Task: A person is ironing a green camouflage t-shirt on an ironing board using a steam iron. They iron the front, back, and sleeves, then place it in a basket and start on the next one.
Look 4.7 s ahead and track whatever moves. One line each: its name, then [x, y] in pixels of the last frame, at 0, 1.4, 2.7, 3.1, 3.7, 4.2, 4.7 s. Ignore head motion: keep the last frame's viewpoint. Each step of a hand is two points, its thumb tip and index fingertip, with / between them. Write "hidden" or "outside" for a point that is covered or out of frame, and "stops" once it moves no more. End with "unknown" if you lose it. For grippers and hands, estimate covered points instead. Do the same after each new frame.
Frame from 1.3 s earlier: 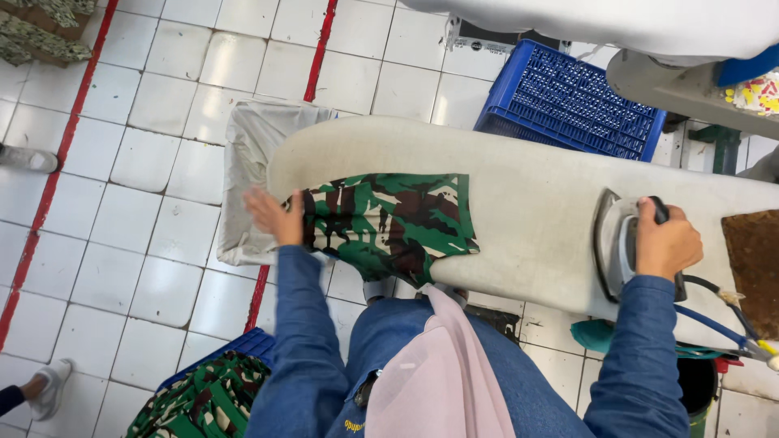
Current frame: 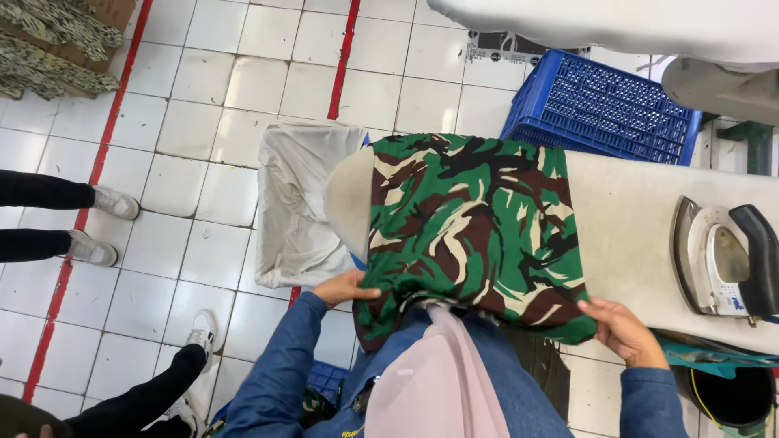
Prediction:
steam iron with black handle: [724, 260] [724, 260] [562, 273] [430, 246] [686, 253] [702, 267] [692, 255]
green camouflage t-shirt: [472, 237] [504, 182] [492, 203] [513, 206] [499, 211] [478, 248] [489, 222]
left hand: [381, 302]/[391, 295] [386, 189]/[371, 175] [377, 235]/[368, 233] [372, 241]/[352, 230] [392, 205]/[371, 210] [364, 277]/[350, 287] [387, 248]/[368, 233]
right hand: [579, 310]/[580, 303] [645, 235]/[649, 220] [536, 283]/[540, 263] [389, 238]/[401, 223] [708, 201]/[706, 235] [595, 356]/[611, 365] [703, 227]/[716, 226]

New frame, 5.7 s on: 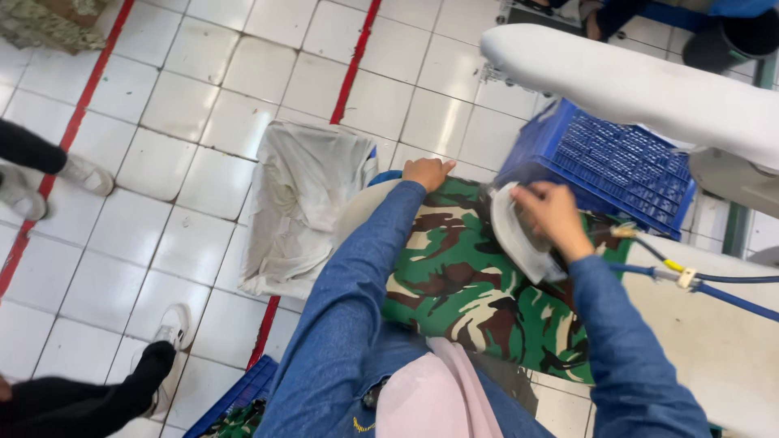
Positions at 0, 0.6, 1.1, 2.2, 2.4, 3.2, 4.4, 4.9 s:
steam iron with black handle: [531, 229] [603, 296] [674, 331] [734, 337] stops
green camouflage t-shirt: [487, 277] [466, 257] [516, 275] [482, 292] [482, 273] [479, 304] [466, 278] [474, 282]
left hand: [459, 163]/[442, 175] [658, 236]/[656, 230] [397, 201]/[386, 195] [351, 296]/[338, 285] [376, 254]/[359, 255] [432, 217]/[426, 200] [381, 208]/[373, 208] [461, 214]/[456, 204]
right hand: [514, 199]/[521, 206] [603, 267]/[609, 265] [666, 325]/[663, 309] [576, 404]/[587, 400] [582, 327]/[597, 336] [640, 329]/[652, 317] [444, 215]/[458, 219] [532, 219]/[533, 215]

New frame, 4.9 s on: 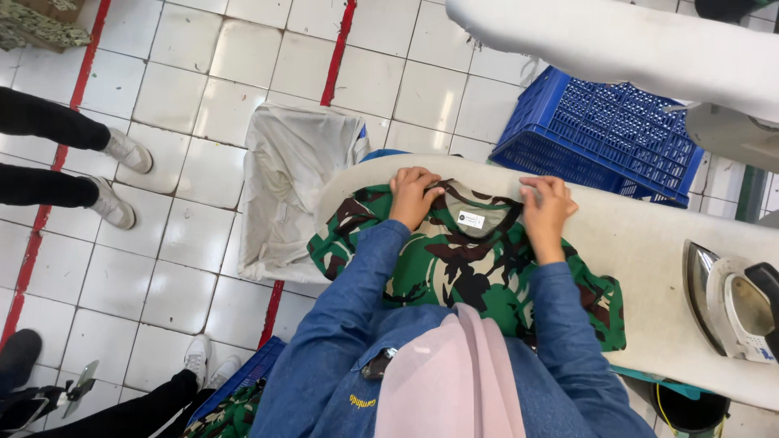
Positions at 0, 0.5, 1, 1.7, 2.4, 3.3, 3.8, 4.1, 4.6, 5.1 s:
steam iron with black handle: [735, 305] [735, 305] [735, 305] [735, 305] [735, 305] [538, 335] [565, 246] [537, 240] [482, 222] [472, 245]
green camouflage t-shirt: [465, 262] [475, 265] [461, 263] [459, 266] [458, 257] [451, 261] stops
left hand: [449, 193]/[444, 183] [485, 202]/[478, 191] [534, 217]/[532, 200] [554, 248]/[567, 236] [551, 244]/[589, 241] [569, 238]/[582, 254] [526, 206]/[537, 175] [522, 199]/[537, 165] [461, 187]/[456, 151] [447, 184]/[444, 162]
right hand: [523, 194]/[524, 189] [556, 203]/[559, 203] [587, 241]/[596, 245] [588, 240]/[595, 249] [606, 313]/[645, 311] [566, 305]/[574, 308] [592, 208]/[596, 217] [551, 203]/[563, 209] [477, 187]/[493, 190] [450, 230]/[466, 216]

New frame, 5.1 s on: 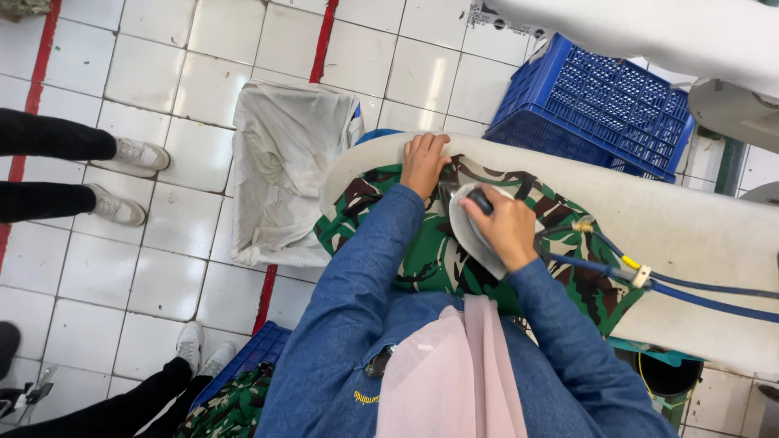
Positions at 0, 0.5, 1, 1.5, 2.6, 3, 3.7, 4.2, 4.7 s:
steam iron with black handle: [482, 224] [438, 182] [421, 223] [482, 180] [574, 279] [713, 275] hidden hidden hidden
green camouflage t-shirt: [456, 249] [456, 249] [456, 249] [456, 249] [456, 249] [469, 243] outside outside outside
left hand: [457, 163]/[455, 140] [373, 191]/[378, 171] [367, 192]/[385, 168] [442, 158]/[441, 144] [439, 154]/[442, 137] [387, 173]/[377, 169] outside outside outside
right hand: [464, 209]/[478, 194] [403, 173]/[411, 155] [388, 223]/[394, 203] [472, 143]/[488, 138] [596, 243]/[595, 240] [725, 233]/[765, 221] [511, 355]/[503, 346] outside outside

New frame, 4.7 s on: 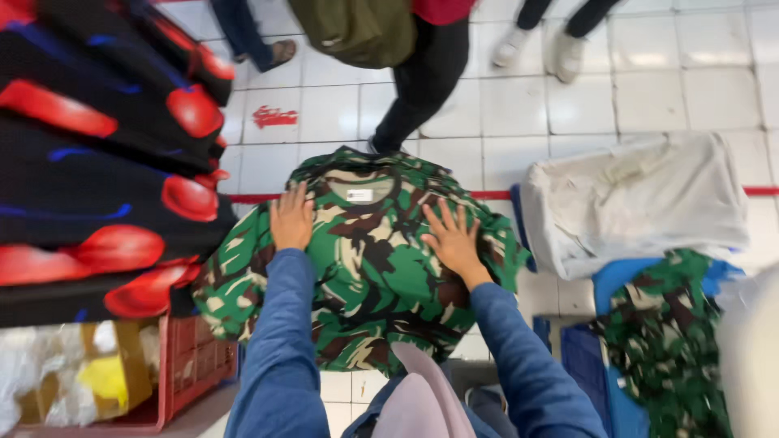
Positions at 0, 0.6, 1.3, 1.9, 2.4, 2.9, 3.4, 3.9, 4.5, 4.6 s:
green camouflage t-shirt: [365, 268] [440, 276] stops
green camouflage t-shirt: [663, 341] [663, 341] [693, 427] outside outside outside outside outside outside outside
left hand: [312, 202]/[305, 182] [553, 346]/[564, 336] [591, 296]/[623, 278] [763, 316]/[763, 300] outside outside outside outside [750, 330]/[747, 327] outside
right hand: [424, 242]/[426, 213] [598, 355]/[616, 350] outside outside outside outside outside outside outside outside

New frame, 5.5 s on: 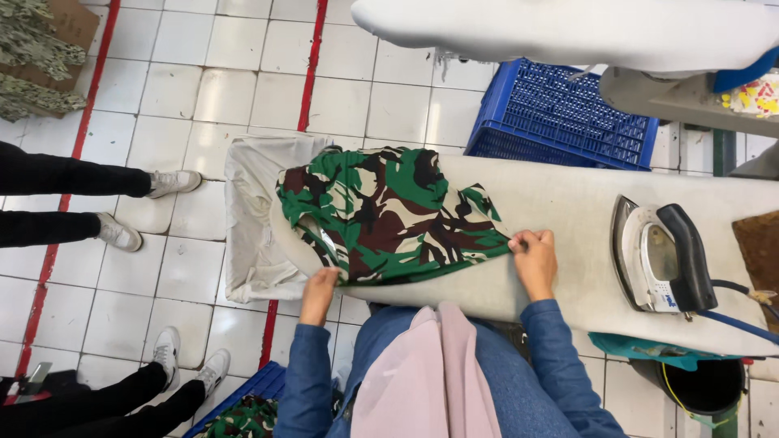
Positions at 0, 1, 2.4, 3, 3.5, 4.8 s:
steam iron with black handle: [660, 258] [660, 258] [629, 230] [621, 238] stops
green camouflage t-shirt: [387, 215] [384, 207] [391, 211] [224, 264] [126, 326] outside
left hand: [340, 272]/[342, 275] [513, 230]/[494, 174] [322, 197]/[300, 211] [48, 304]/[100, 248] outside outside
right hand: [512, 248]/[516, 249] [514, 246]/[517, 235] [611, 195]/[636, 175] [303, 240]/[286, 216] [277, 222]/[274, 199] [616, 425]/[648, 402]

